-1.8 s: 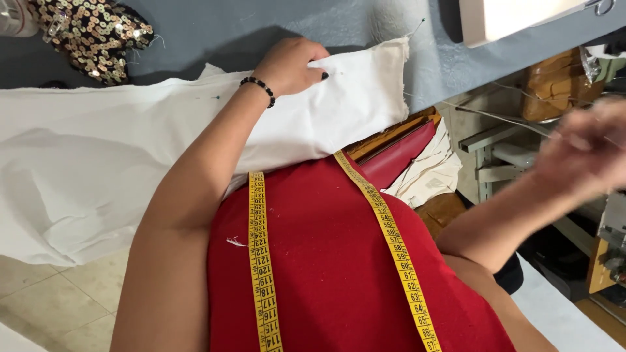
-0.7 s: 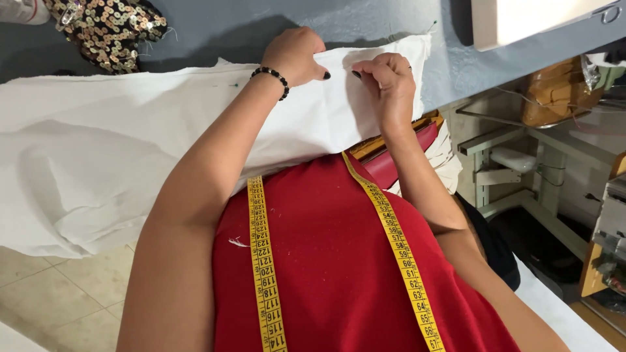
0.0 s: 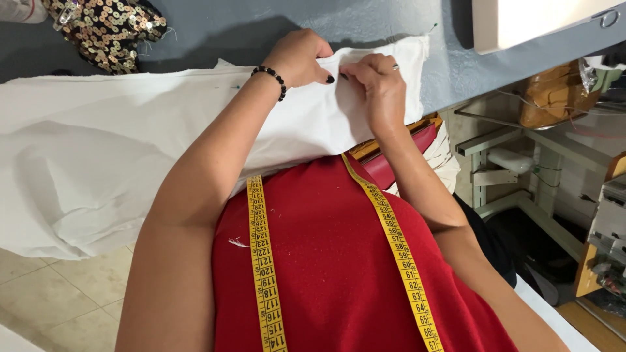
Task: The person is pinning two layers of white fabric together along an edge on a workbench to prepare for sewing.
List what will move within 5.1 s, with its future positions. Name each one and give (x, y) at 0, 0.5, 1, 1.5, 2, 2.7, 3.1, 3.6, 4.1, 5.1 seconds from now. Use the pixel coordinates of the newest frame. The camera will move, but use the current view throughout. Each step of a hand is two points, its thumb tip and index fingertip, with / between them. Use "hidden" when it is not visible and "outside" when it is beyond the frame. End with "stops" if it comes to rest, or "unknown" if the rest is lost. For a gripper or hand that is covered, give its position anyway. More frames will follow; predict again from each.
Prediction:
white fabric garment: (181, 125) (176, 123) (172, 124) (171, 122) (173, 126) (167, 127) (169, 128) (169, 126) (166, 124) (161, 129)
sewing needle with thread: (338, 74) (345, 71) (338, 76) (438, 107) (574, 149) (333, 74) (332, 75) (319, 74) (324, 77) hidden
left hand: (325, 79)/(307, 54) (324, 77)/(309, 65) (328, 79)/(306, 74) (326, 77)/(309, 73) (308, 75)/(289, 67) (305, 78)/(288, 73) (305, 78)/(287, 73) (309, 77)/(295, 70) (307, 80)/(307, 81) (304, 83)/(289, 79)
right hand: (352, 78)/(348, 67) (361, 70)/(350, 68) (347, 74)/(344, 71) (362, 72)/(357, 69) (608, 139)/(602, 144) (348, 73)/(340, 68) (345, 73)/(338, 67) (334, 73)/(329, 70) (334, 71)/(331, 73) (339, 67)/(337, 62)

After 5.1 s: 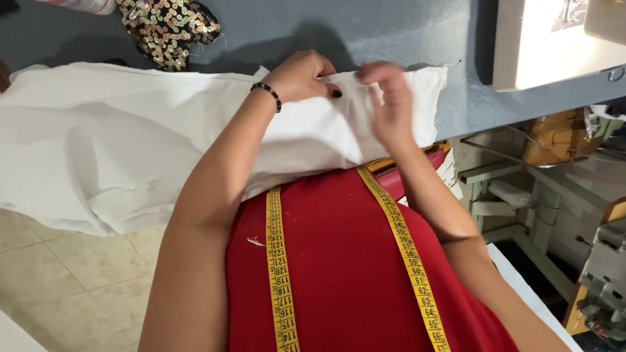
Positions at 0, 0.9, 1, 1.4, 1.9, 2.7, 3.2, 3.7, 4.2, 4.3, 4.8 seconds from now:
white fabric garment: (196, 122) (183, 122) (184, 120) (185, 121) (182, 120) (180, 119) (180, 121) (181, 123) (177, 128) (177, 129) (173, 132)
sewing needle with thread: hidden (348, 93) (344, 91) (338, 94) (331, 95) (307, 92) (365, 95) (425, 98) (308, 97) stops
left hand: (334, 96)/(321, 90) (313, 101)/(292, 80) (314, 100)/(292, 79) (318, 101)/(295, 88) (312, 97)/(314, 90) (311, 96)/(300, 95) (294, 96)/(283, 90) (287, 102)/(275, 86) (287, 97)/(258, 96) stops
right hand: (376, 87)/(374, 81) (362, 95)/(358, 90) (355, 92)/(350, 88) (349, 94)/(343, 88) (344, 90)/(338, 91) (314, 90)/(314, 87) (547, 102)/(547, 83) (433, 87)/(432, 75) (322, 93)/(316, 91) (321, 94)/(313, 91) (318, 93)/(312, 87)

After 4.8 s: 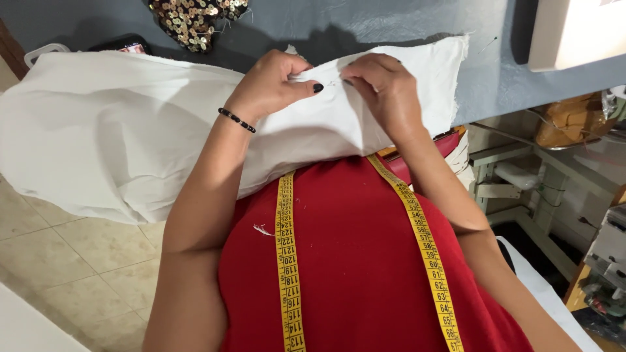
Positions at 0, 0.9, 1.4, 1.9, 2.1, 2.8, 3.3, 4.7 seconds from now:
white fabric garment: (200, 119) (199, 118) (196, 120) (196, 121) (200, 122) (234, 131) (225, 137) (221, 137)
sewing needle with thread: (341, 79) (337, 84) (334, 87) (373, 81) (391, 78) (459, 67) (315, 91) (307, 92)
left hand: (315, 85)/(284, 81) (315, 85)/(304, 82) (315, 89)/(302, 96) (314, 89)/(286, 87) (310, 86)/(285, 87) (294, 109)/(267, 95) (278, 96)/(271, 97) (276, 100)/(257, 105)
right hand: (349, 76)/(345, 70) (355, 81)/(346, 78) (348, 82)/(341, 84) (325, 88)/(321, 80) (371, 83)/(372, 76) (452, 62)/(456, 54) (331, 88)/(324, 86) (321, 90)/(316, 85)

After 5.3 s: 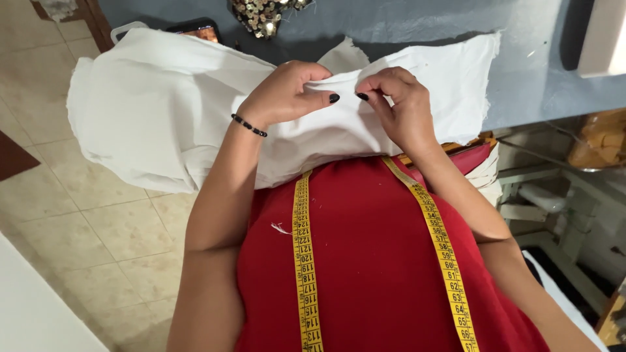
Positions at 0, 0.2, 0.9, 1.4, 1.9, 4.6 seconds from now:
white fabric garment: (269, 127) (267, 128) (269, 129) (272, 125) (282, 126) (325, 76)
sewing needle with thread: (353, 93) (352, 94) (341, 97) (460, 92) (397, 41) hidden
left hand: (329, 96)/(330, 94) (327, 97)/(331, 97) (334, 95)/(309, 95) (328, 91)/(303, 94) (340, 111)/(340, 110) (296, 80)/(303, 82)
right hand: (366, 89)/(361, 89) (365, 91)/(360, 91) (350, 95)/(342, 87) (457, 92)/(454, 89) (410, 50)/(405, 49) (600, 63)/(598, 67)

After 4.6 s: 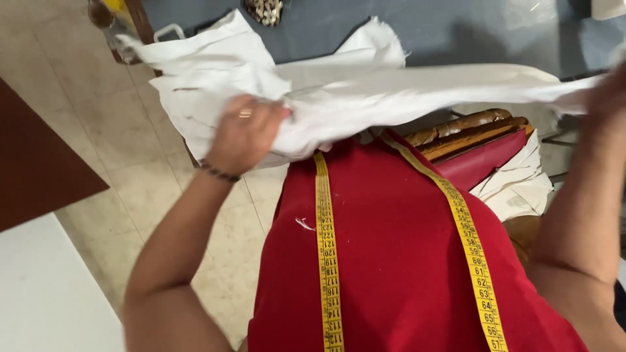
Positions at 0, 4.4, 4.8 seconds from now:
white fabric garment: (308, 98) (264, 111) (299, 95)
left hand: (275, 107)/(282, 108) (147, 34)/(122, 55) (197, 3)/(185, 23)
right hand: (600, 54)/(599, 58) (611, 89)/(613, 88) (490, 0)/outside

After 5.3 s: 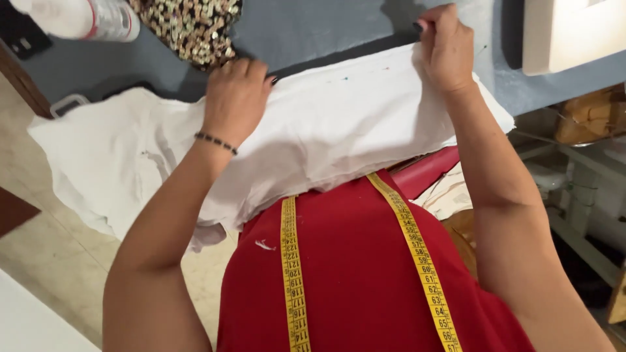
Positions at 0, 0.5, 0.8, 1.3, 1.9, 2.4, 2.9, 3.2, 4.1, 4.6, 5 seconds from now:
white fabric garment: (259, 142) (253, 147) (248, 142) (247, 139) (245, 141) (246, 140) (244, 141) (245, 141) (244, 143) stops
sewing needle with thread: hidden hidden (426, 26) (340, 71) (333, 72) (346, 75) (348, 78) (349, 75) (343, 84) (337, 86) (362, 84)
left hand: (269, 77)/(258, 75) (308, 64)/(294, 68) (313, 61)/(305, 66) (315, 70)/(305, 78) (310, 71)/(297, 76) (321, 74)/(313, 82) (324, 75)/(322, 79) (324, 76)/(322, 80) (324, 87)/(323, 88) (329, 86)/(325, 87) (326, 78)/(329, 82)
right hand: (426, 19)/(429, 16) (428, 14)/(428, 11) (423, 25)/(413, 28) (349, 68)/(343, 66) (346, 69)/(338, 67) (356, 73)/(350, 69) (354, 74)/(355, 68) (356, 68)/(355, 71) (352, 78)/(346, 81) (343, 83)/(344, 73) (319, 89)/(317, 91)

